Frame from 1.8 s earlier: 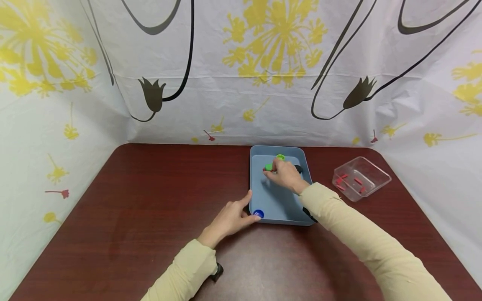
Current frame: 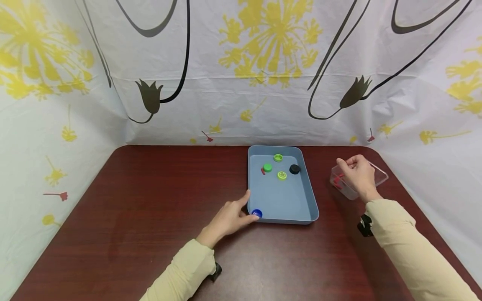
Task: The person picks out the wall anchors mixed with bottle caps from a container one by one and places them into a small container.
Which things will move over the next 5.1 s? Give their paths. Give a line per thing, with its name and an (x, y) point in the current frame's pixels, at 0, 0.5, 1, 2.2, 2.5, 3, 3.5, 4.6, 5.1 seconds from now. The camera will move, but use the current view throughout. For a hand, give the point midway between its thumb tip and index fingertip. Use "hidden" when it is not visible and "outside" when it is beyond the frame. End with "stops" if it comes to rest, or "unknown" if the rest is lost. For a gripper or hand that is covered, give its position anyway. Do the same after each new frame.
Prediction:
red wall anchor: hidden hidden (350, 171) hidden hidden (366, 185) stops
right hand: (348, 163) (355, 167) (354, 172) (333, 158) (307, 154) (277, 162) (268, 170) (267, 173) (268, 174)

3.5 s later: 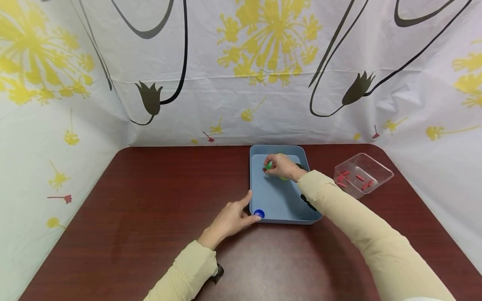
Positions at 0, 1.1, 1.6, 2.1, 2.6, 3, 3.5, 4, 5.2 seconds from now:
red wall anchor: (265, 171) hidden hidden hidden (269, 172) (274, 161) (289, 157) (319, 158) (360, 176)
right hand: (270, 170) (269, 172) (270, 174) (269, 175) (272, 173) (277, 165) (292, 159) (321, 158) (364, 178)

